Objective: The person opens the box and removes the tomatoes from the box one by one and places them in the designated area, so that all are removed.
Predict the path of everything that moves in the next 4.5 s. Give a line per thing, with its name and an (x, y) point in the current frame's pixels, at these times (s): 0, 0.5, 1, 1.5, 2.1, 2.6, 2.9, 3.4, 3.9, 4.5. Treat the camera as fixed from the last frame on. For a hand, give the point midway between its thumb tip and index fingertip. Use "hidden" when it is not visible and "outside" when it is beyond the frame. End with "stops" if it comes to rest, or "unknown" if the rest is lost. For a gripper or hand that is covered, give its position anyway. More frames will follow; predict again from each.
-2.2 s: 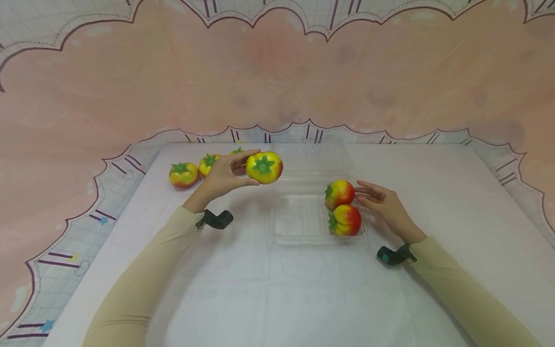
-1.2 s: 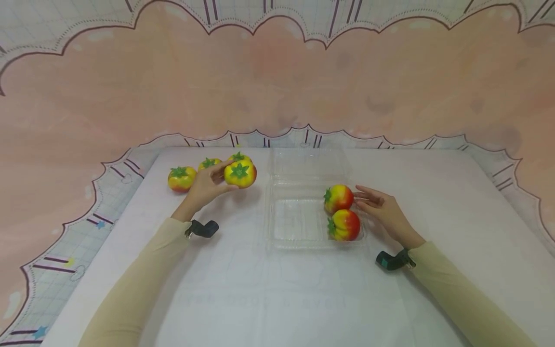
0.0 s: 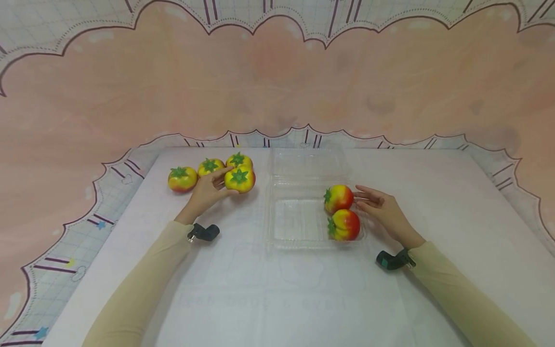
left hand: (227, 179) (227, 181) (227, 183) (226, 186) (225, 185) (225, 183) (225, 183) (220, 177) (219, 170) (232, 170)

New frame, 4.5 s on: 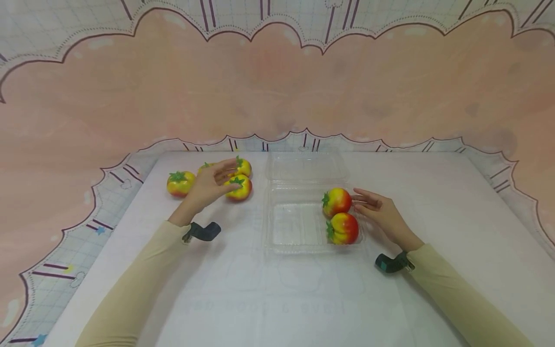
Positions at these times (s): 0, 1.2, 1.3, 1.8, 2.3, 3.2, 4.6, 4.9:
left hand: (231, 174) (273, 176) (276, 177) (297, 189) (311, 197) (332, 214) (332, 221) (329, 221)

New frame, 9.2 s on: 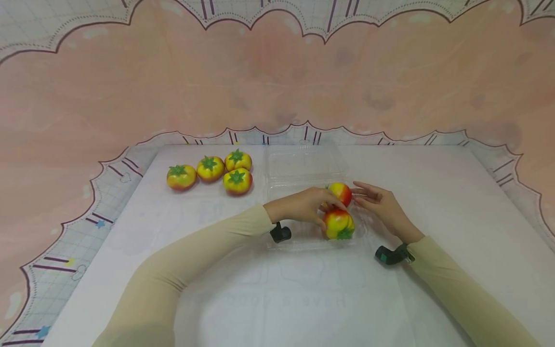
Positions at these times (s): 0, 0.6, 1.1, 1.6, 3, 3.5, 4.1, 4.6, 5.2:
yellow-red tomato: (339, 224) (340, 223) (339, 224) (338, 224) (344, 222) (344, 220) (344, 217) (343, 212) (336, 202)
left hand: (328, 221) (329, 223) (330, 223) (330, 225) (333, 220) (332, 217) (332, 215) (332, 209) (325, 199)

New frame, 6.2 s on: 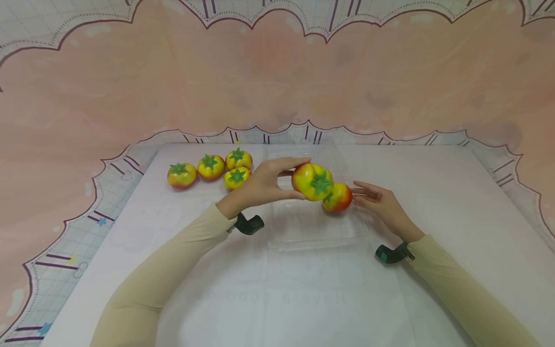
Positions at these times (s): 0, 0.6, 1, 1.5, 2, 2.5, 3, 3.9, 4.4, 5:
yellow-red tomato: (312, 181) (289, 172) (273, 166) (253, 159) (233, 161) (219, 165) (211, 169) (206, 178) (207, 181) (208, 185)
left hand: (299, 179) (275, 170) (258, 165) (238, 159) (219, 161) (206, 165) (198, 170) (192, 179) (193, 182) (194, 185)

